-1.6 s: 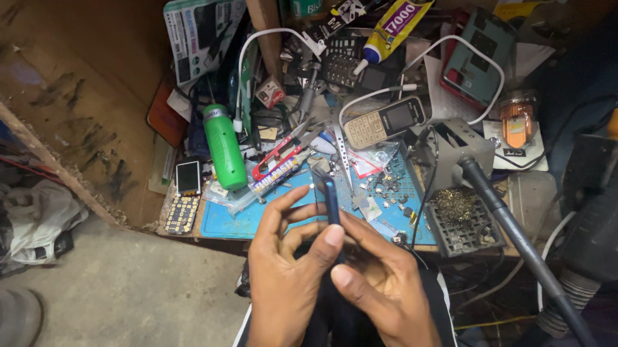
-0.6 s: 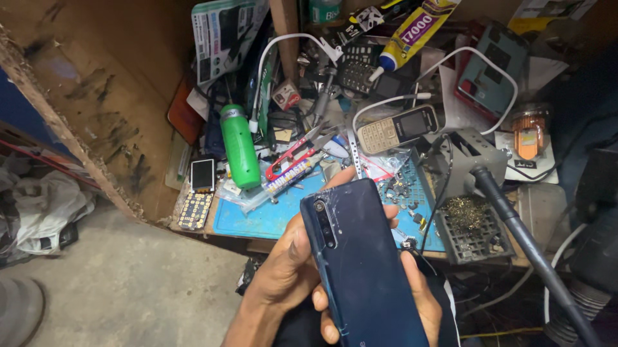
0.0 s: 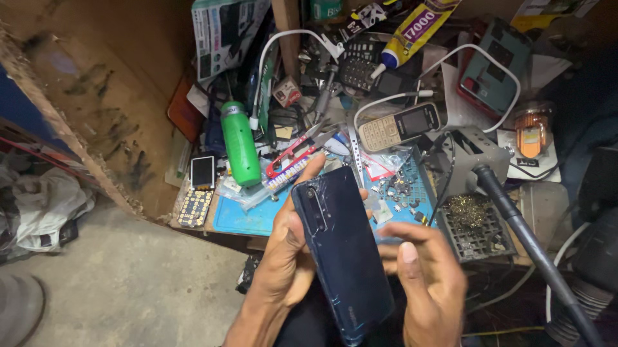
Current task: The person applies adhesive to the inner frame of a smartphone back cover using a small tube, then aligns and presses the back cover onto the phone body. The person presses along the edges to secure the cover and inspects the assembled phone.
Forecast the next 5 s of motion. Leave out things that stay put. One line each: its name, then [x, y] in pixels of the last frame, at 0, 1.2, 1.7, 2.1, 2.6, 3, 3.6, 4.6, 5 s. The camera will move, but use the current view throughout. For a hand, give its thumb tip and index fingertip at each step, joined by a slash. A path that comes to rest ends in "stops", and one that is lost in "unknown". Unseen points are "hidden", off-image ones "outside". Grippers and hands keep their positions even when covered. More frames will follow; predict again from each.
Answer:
dark blue smartphone: [343, 253] [352, 244] [350, 245] [348, 245] [346, 246] [341, 245] [336, 221] [349, 208] [351, 207]
left hand: [289, 222]/[322, 159] [307, 224]/[337, 170] [305, 223]/[336, 172] [306, 222]/[335, 174] [301, 225]/[335, 176] [286, 213]/[321, 171] [270, 194]/[310, 183] [326, 232]/[320, 199] [325, 270]/[320, 225]
right hand: [408, 244]/[391, 226] [336, 272]/[351, 218] [333, 275]/[345, 221] [331, 276]/[343, 223] [328, 276]/[340, 223] [392, 248]/[392, 214] [375, 258]/[361, 233] [373, 250]/[375, 222] [375, 249]/[377, 220]

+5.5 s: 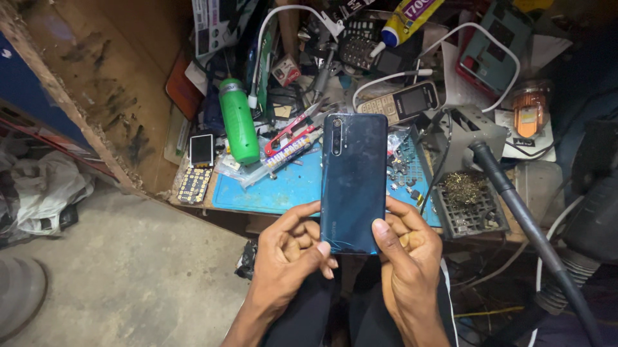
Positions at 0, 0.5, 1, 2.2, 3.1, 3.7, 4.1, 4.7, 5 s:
dark blue smartphone: [353, 184] [342, 190] [345, 199] [344, 202] [339, 203] [353, 198] stops
left hand: [322, 243]/[324, 204] [317, 194]/[315, 177] [320, 202]/[315, 187] [307, 186]/[306, 189] [297, 186]/[299, 188] [294, 192]/[293, 188] [294, 195]/[275, 179] [281, 193]/[275, 177] [298, 196]/[234, 160]
right hand: [377, 224]/[379, 198] [369, 228]/[367, 202] [368, 226]/[367, 203] [365, 229]/[364, 205] [361, 229]/[362, 204] [372, 227]/[374, 203] stops

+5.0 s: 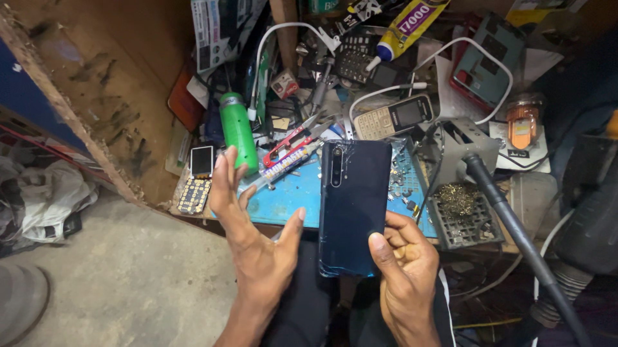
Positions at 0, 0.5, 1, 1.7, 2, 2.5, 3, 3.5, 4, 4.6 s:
dark blue smartphone: [353, 208] [341, 217] [329, 225] [321, 227] [319, 229] [339, 219] [337, 223] [334, 224] [343, 217] [331, 229]
left hand: [296, 209]/[235, 175] [303, 204]/[292, 173] [314, 182]/[313, 162] [315, 188]/[308, 170] [313, 188]/[305, 171] [295, 193]/[296, 175] [326, 237]/[325, 217] [323, 235]/[322, 215] [322, 234]/[316, 210] [300, 238]/[304, 215]
right hand: [373, 239]/[374, 215] [363, 242]/[363, 216] [355, 247]/[350, 224] [352, 250]/[352, 227] [353, 252]/[350, 225] [362, 242]/[357, 225] [360, 240]/[354, 224] [357, 250]/[357, 215] [351, 250]/[359, 220] [368, 240]/[385, 202]

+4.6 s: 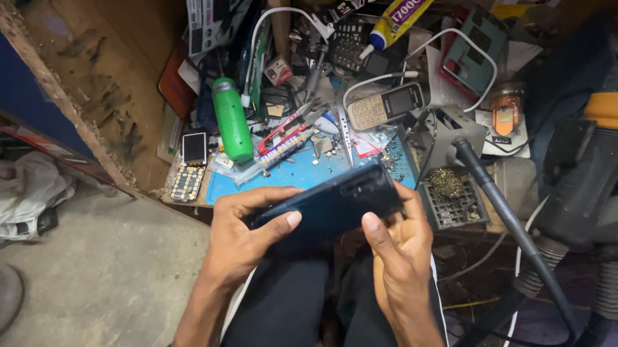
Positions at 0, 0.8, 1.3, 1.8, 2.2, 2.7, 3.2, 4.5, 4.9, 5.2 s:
dark blue smartphone: [326, 209] [326, 188] [323, 173] [323, 170] [324, 171] [321, 170] [322, 173] [312, 171] stops
left hand: [296, 218]/[299, 196] [298, 188]/[301, 169] [305, 173]/[302, 151] [319, 165]/[299, 147] [321, 163]/[298, 147] [322, 165]/[298, 151] [325, 168]/[299, 156] [264, 167]/[251, 152] [263, 167]/[250, 159] [262, 169]/[249, 161]
right hand: [364, 218]/[379, 182] [346, 204]/[365, 177] [336, 175]/[353, 155] [333, 162]/[355, 149] [334, 162]/[358, 152] [359, 162]/[362, 148] [360, 164]/[364, 157] [333, 169]/[356, 161] stops

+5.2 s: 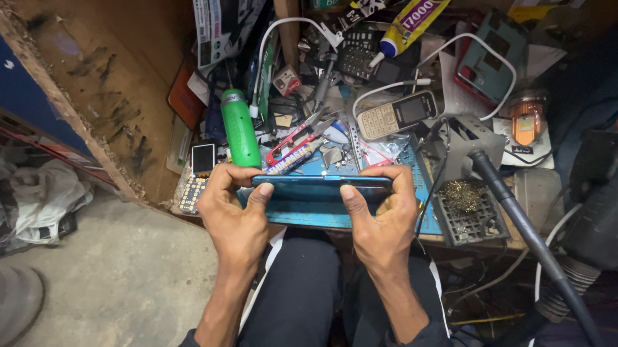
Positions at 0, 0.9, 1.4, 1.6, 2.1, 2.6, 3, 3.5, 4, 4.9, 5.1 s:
left hand: [273, 182]/[260, 175] [268, 186]/[257, 169] [266, 181]/[259, 175] [265, 185]/[258, 176] [291, 181]/[271, 164] [308, 185]/[297, 174] [308, 183]/[298, 173] [308, 186]/[296, 179] [324, 194]/[305, 169] [323, 183]/[303, 173] [323, 184]/[303, 174]
right hand: [343, 185]/[367, 176] [343, 186]/[368, 175] [342, 187]/[367, 176] [343, 187]/[368, 176] [342, 187]/[367, 177] [342, 186]/[367, 176] [345, 187]/[369, 173] [337, 182]/[369, 176] [337, 181]/[372, 175] [373, 178]/[372, 168] [372, 178]/[371, 171]

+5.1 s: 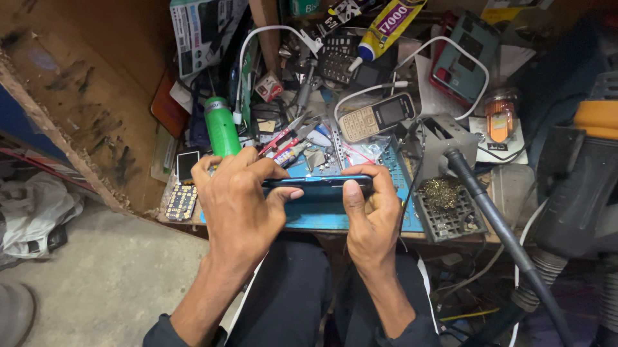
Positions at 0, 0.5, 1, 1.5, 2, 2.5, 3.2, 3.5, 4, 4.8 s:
left hand: [299, 189]/[279, 180] [300, 188]/[278, 180] [299, 187]/[278, 178] [299, 189]/[279, 180] [297, 190]/[279, 184] [299, 193]/[283, 181] [302, 191]/[282, 184] [302, 190]/[281, 188] [289, 197]/[254, 155] [275, 188]/[217, 153]
right hand: [346, 182]/[347, 174] [346, 181]/[347, 173] [365, 179]/[349, 169] [361, 178]/[349, 168] [324, 185]/[345, 175] [323, 184]/[347, 177] [316, 190]/[341, 172] stops

